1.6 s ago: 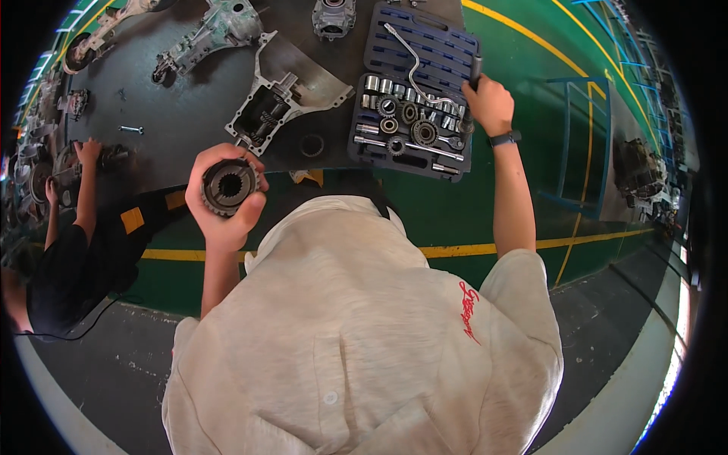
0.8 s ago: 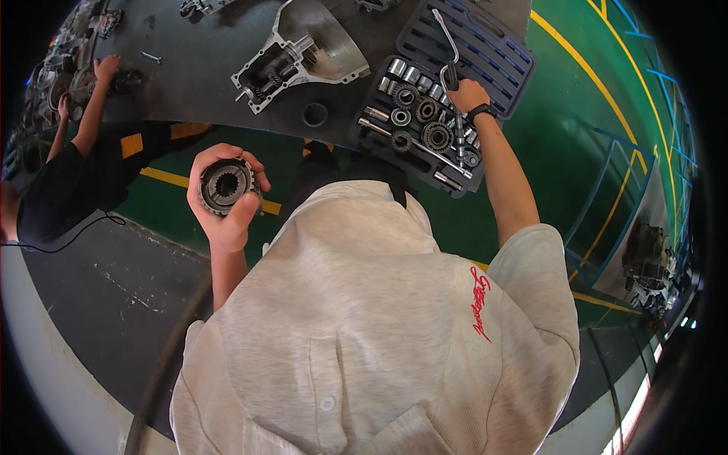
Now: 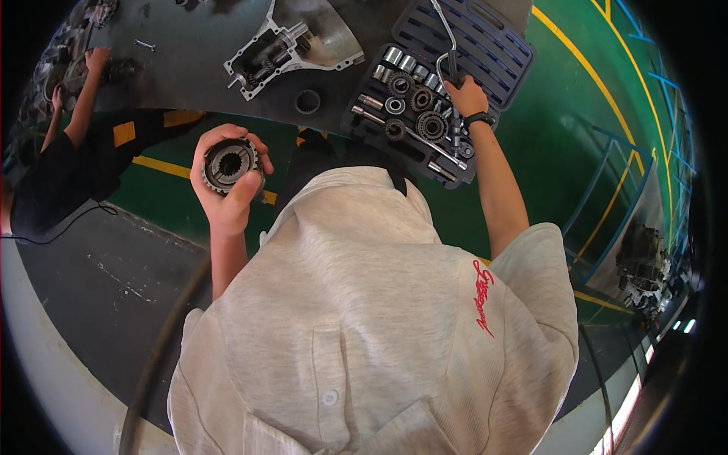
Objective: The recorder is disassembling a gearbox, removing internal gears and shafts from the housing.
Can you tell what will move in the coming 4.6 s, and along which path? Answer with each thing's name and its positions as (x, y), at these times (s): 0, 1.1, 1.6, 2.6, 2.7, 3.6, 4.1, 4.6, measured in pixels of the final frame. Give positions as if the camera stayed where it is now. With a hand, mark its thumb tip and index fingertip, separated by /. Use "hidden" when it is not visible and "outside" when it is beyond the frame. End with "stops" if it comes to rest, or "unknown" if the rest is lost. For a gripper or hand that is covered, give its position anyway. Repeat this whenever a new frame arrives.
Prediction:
dark splined hub gear: (231, 166) (245, 172) (266, 184) (245, 166) (243, 164) (236, 151) stops
small helical gear with cone: (395, 130) (372, 126) (262, 185) (220, 154) (217, 145) (404, 135) (392, 124) (390, 127)
ratchet wrench with grey handle: (457, 102) (437, 92) stops
left hand: (252, 177)/(240, 130) (275, 183)/(256, 144) (302, 203)/(272, 142) (280, 190)/(250, 133) (279, 191)/(250, 129) (267, 168)/(254, 123) (263, 173)/(252, 132) (261, 168)/(250, 131)
right hand: (446, 83)/(461, 85) (381, 143)/(369, 113) (293, 208)/(261, 147) (247, 183)/(260, 95) (242, 172)/(269, 80) (397, 130)/(420, 132) (382, 120)/(404, 125) (415, 126)/(439, 125)

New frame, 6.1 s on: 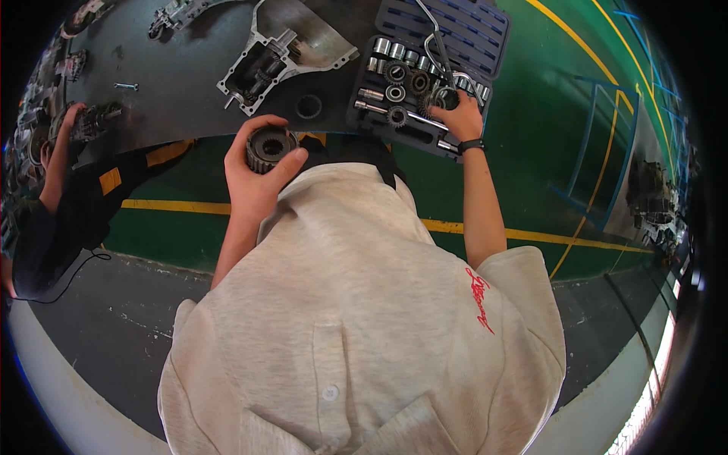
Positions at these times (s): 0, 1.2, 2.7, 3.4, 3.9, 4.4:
dark splined hub gear: (271, 149) (273, 149) (259, 174) (228, 192) (226, 185) (210, 191)
wide dark toothed gear: (419, 82) (418, 81) (165, 243) (134, 269) (138, 255) (104, 285)
steel toothed sleeve ring: (445, 99) (406, 31) stops
small dark cylindrical bearing: hidden hidden (304, 157) (238, 192) (243, 171) hidden
left hand: (301, 154)/(284, 127) (301, 151)/(284, 125) (302, 215)/(247, 118) (274, 254)/(213, 142) (274, 240)/(191, 133) (257, 238)/(168, 140)
right hand: (431, 109)/(458, 91) (413, 93)/(427, 70) (301, 207)/(244, 116) (259, 239)/(208, 143) (230, 214)/(246, 127) (186, 267)/(187, 70)

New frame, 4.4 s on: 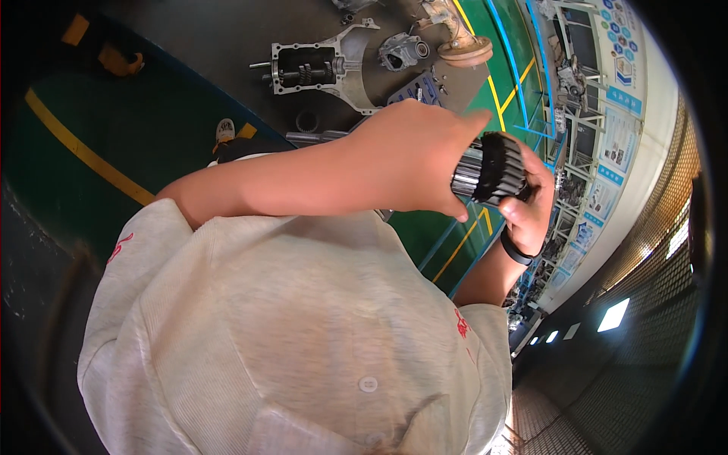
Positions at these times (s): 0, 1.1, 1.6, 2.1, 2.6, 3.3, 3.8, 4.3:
dark splined hub gear: (468, 171) (471, 179) (466, 184) (452, 179) (398, 173) (389, 165) (393, 174) (387, 190)
wide dark toothed gear: (500, 168) (499, 185) (500, 186) (517, 212) (417, 205) (386, 150) (388, 153) (391, 156)
brass synchronizer ring: hidden hidden (479, 186) (467, 182) (406, 180) (390, 165) (394, 172) (392, 192)
left hand: (449, 207)/(479, 133) (478, 226)/(493, 156) (474, 232)/(489, 157) (456, 229)/(483, 160) (392, 213)/(432, 159) (386, 197)/(401, 147) (396, 203)/(400, 152) (386, 213)/(403, 168)
right hand: (506, 203)/(505, 131) (481, 225)/(508, 169) (486, 226)/(501, 165) (534, 257)/(529, 184) (423, 197)/(411, 171) (379, 151)/(391, 146) (380, 157)/(392, 147) (404, 194)/(397, 189)

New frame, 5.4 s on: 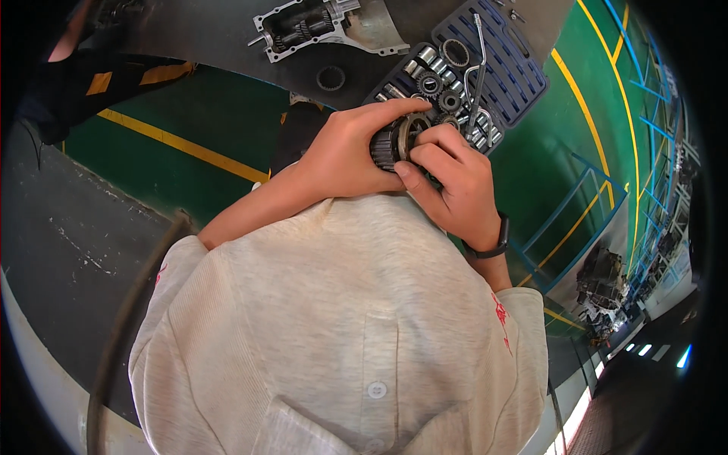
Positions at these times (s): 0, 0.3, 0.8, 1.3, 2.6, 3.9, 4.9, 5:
dark splined hub gear: (389, 146) (381, 138) (362, 128) (367, 126) (383, 145) (332, 89) (303, 116) (311, 112)
small helical gear with cone: (411, 123) (411, 123) (411, 123) (414, 121) (404, 142) (330, 73) (415, 140) (412, 140)
brass synchronizer ring: (413, 136) (431, 117) hidden hidden hidden hidden hidden hidden
left hand: (407, 175)/(426, 103) (406, 170)/(411, 95) (390, 159)/(386, 97) (394, 154)/(387, 95) (396, 172)/(408, 109) (348, 121)/(351, 50) (320, 155)/(340, 84) (330, 150)/(341, 85)
right hand: (397, 172)/(413, 161) (458, 112)/(453, 123) (464, 104)/(465, 109) (401, 128)/(420, 115) (393, 172)/(413, 121) (334, 105)/(378, 97) (413, 132)/(423, 139) (404, 131)/(418, 143)

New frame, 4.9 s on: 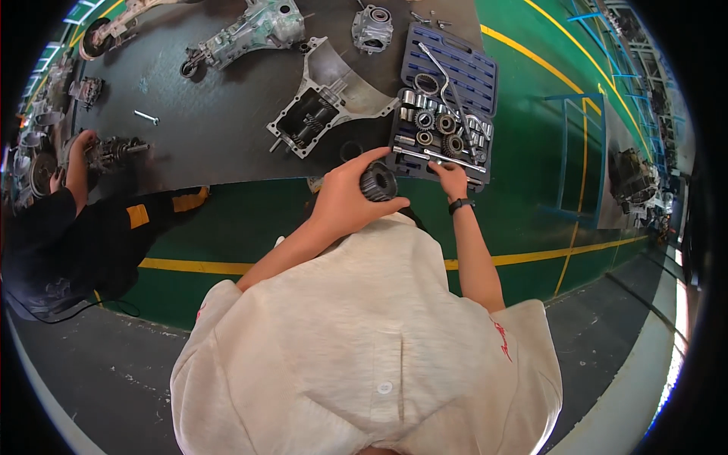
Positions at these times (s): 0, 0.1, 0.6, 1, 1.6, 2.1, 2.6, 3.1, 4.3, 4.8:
dark splined hub gear: (378, 182) (379, 178) (386, 172) (388, 164) (394, 161) (396, 163) (397, 164) (391, 165) (392, 162) (426, 155)
small helical gear with cone: (436, 167) (432, 169) (417, 151) stops
large helical gear: (453, 144) (453, 144) (453, 144) (453, 144) (453, 144) (453, 144) (453, 144) (453, 144) (453, 144) (500, 146)
small dark cylindrical bearing: hidden hidden hidden hidden hidden (453, 152) hidden hidden (457, 161) (468, 168)
left hand: (403, 203)/(391, 150) (406, 197)/(388, 151) (412, 185)/(391, 147) (414, 176)/(390, 142) (415, 174)/(400, 150) unknown
right hand: (429, 162)/(438, 164) (420, 166)/(434, 169) (403, 153)/(416, 154) (405, 152)/(418, 157) (436, 152)/(453, 140) (442, 154)/(460, 148) (417, 146)/(433, 137) (434, 151)/(439, 146) (458, 149)/(456, 158) (505, 149)/(490, 150)

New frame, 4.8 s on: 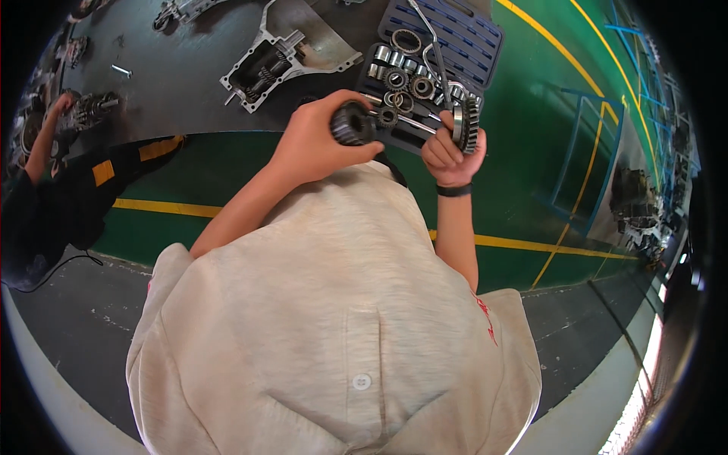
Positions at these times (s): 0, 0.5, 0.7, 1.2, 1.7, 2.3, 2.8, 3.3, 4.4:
dark splined hub gear: (353, 125) (337, 142) (327, 145) (311, 171) (294, 175) (281, 177) (283, 186) (294, 188) (302, 162)
large helical gear: (466, 125) (383, 133) (369, 130) (351, 161) (310, 174) (293, 174) (288, 187) (305, 194) (419, 117)
small dark cylindrical bearing: (430, 144) (419, 173) (411, 169) (397, 179) (380, 193) (322, 209) (309, 216) (338, 202) hidden
left hand: (371, 149)/(364, 112) (361, 170)/(356, 91) (349, 175)/(338, 90) (327, 199)/(318, 121) (311, 210)/(298, 130) (300, 212)/(279, 137) (290, 208)/(282, 147) (297, 225)/(303, 165) (331, 176)/(314, 142)
right hand: (475, 130)/(453, 128) (415, 144)/(383, 137) (406, 139)/(374, 157) (383, 165)/(356, 177) (363, 184)/(352, 150) (295, 221)/(290, 114) (300, 239)/(269, 134) (315, 232)/(304, 143) (407, 128)/(429, 113)

